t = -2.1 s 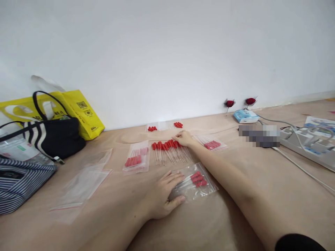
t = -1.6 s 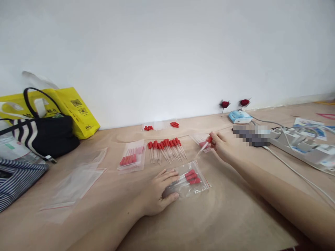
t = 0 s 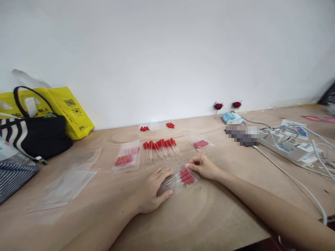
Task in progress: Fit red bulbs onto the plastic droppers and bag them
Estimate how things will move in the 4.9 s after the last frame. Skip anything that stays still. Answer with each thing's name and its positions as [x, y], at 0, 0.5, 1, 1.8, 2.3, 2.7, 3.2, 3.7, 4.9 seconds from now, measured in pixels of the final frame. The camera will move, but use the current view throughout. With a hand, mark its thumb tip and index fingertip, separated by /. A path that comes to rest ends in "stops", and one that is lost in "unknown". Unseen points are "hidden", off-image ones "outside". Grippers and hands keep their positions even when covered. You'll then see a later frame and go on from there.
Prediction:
clear zip bag: [179, 178] [178, 177] [179, 173] [180, 176] [178, 177] [178, 178] [178, 180] [182, 185] [193, 139]
dropper with red bulb: [175, 146] [175, 146] [181, 144] [190, 162] [179, 170] [177, 173] [176, 172] [181, 177] hidden
left hand: [170, 192]/[175, 174] [171, 194]/[176, 177] [171, 193]/[175, 179] [171, 192]/[176, 177] [171, 192]/[174, 171] [172, 192]/[174, 171] [172, 193]/[175, 172] [173, 196]/[180, 177] [129, 163]/[127, 156]
right hand: [186, 166]/[189, 171] [175, 140]/[176, 142] [181, 130]/[182, 137] [197, 152]/[199, 156] [188, 162]/[190, 164] [188, 169]/[185, 168] [188, 167]/[192, 173] [189, 166]/[192, 169] [200, 137]/[203, 139]

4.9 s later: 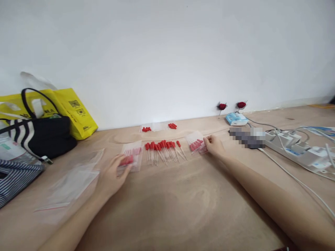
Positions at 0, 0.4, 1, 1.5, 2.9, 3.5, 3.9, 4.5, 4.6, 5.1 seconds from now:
clear zip bag: [86, 167] [89, 164] [88, 155] [152, 190] [180, 176] [179, 180] stops
dropper with red bulb: [181, 149] [181, 150] [187, 143] [206, 158] [189, 174] [180, 183] stops
dropper with red bulb: hidden hidden hidden hidden [176, 150] [176, 150] [175, 149] [203, 151] [204, 156] [187, 170]
left hand: [131, 164]/[129, 157] [98, 164]/[90, 162] [90, 153]/[89, 155] [176, 203]/[171, 195] [187, 187]/[186, 168] [169, 192]/[173, 178] [167, 191]/[172, 178] [165, 192]/[172, 177] [166, 193]/[171, 176] [168, 193]/[171, 172]
right hand: [203, 138]/[206, 141] [184, 147]/[185, 147] [188, 142]/[185, 142] [205, 154]/[208, 144] [195, 172]/[194, 170] [194, 174]/[193, 173] [177, 150]/[178, 144] [200, 150]/[205, 139] [202, 152]/[208, 144] [191, 169]/[191, 169]

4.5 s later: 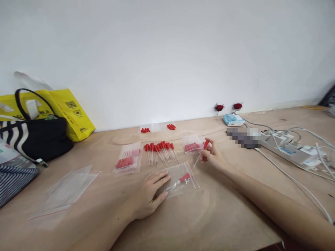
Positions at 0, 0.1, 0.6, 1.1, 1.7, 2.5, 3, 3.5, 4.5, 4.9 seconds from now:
dropper with red bulb: [202, 152] [203, 156] [187, 171] [177, 178] [176, 180] stops
dropper with red bulb: hidden hidden [174, 153] [174, 153] [174, 153] [195, 148] [198, 162] [195, 166] [177, 181] [176, 182]
right hand: [199, 150]/[204, 139] [202, 152]/[207, 145] [191, 170]/[190, 169] [187, 175]/[186, 175] [188, 158]/[187, 160] [198, 136]/[197, 136] [205, 150]/[206, 153] [203, 155]/[204, 156] [191, 159]/[191, 159] [167, 145]/[169, 144]

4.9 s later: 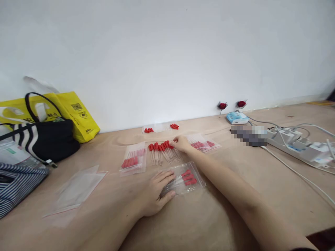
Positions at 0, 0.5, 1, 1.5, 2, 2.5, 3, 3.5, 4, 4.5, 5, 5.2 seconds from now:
dropper with red bulb: [175, 149] [183, 146] [207, 158] [194, 165] [183, 172] [182, 174] [182, 173] [182, 173] [183, 174] [184, 175] hidden hidden
dropper with red bulb: hidden hidden hidden hidden hidden [176, 150] [176, 150] [177, 149] [207, 154] [200, 157] [183, 170] [180, 172]
right hand: [171, 144]/[173, 143] [180, 137]/[179, 138] [213, 148]/[213, 148] [199, 159]/[201, 159] [192, 166]/[190, 165] [192, 166]/[194, 173] [178, 145]/[177, 145] [174, 142]/[174, 143] [212, 141]/[212, 142] [205, 149]/[208, 149] [192, 163]/[191, 164] [191, 165]/[186, 164]

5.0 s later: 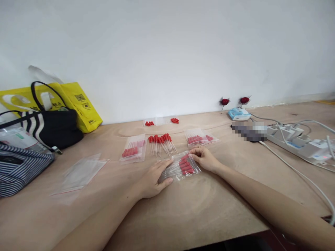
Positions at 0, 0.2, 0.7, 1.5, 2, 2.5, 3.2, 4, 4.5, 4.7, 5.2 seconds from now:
clear zip bag: [180, 167] [179, 167] [179, 167] [201, 133] stops
clear zip bag: [82, 172] [82, 172] [82, 172] [82, 172] [82, 172] [86, 169] [156, 170] [161, 176] [168, 179] [170, 178] [175, 175]
dropper with red bulb: hidden hidden hidden hidden [172, 144] [172, 144] [171, 144] [175, 143] [182, 135] [189, 145] [192, 151]
left hand: [171, 179]/[174, 161] [172, 179]/[174, 161] [171, 180]/[176, 165] [169, 178]/[172, 161] [145, 168]/[147, 160] [93, 169]/[91, 172] [154, 179]/[160, 172] [152, 175]/[164, 173] [166, 187]/[174, 174] [165, 188]/[176, 175] [174, 183]/[176, 165]
right hand: [189, 155]/[188, 156] [187, 157]/[183, 156] [192, 147]/[190, 154] [210, 131]/[209, 134] [212, 138]/[220, 136] [178, 147]/[179, 144] [173, 146]/[174, 146] [176, 142]/[177, 143] [184, 123]/[187, 128] [188, 132]/[193, 137] [192, 146]/[189, 151]

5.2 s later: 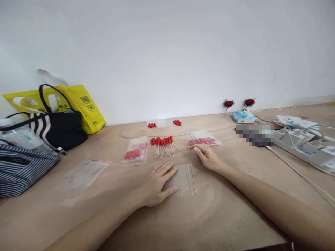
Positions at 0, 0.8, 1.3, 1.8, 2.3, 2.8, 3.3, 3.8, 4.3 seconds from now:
clear zip bag: [177, 180] [177, 176] [177, 174] [177, 172] [177, 171] [181, 173] stops
dropper with red bulb: [195, 155] [198, 164] [195, 167] [197, 165] [186, 168] [179, 174] stops
dropper with red bulb: hidden hidden hidden hidden hidden [172, 145] [172, 145] [173, 144] [197, 142]
right hand: [194, 150]/[192, 155] [206, 163]/[202, 164] [194, 172]/[197, 170] [205, 162]/[200, 163] [194, 168]/[193, 167] [187, 172]/[187, 161] [185, 149]/[184, 148] [169, 137]/[172, 139] [203, 128]/[203, 129]

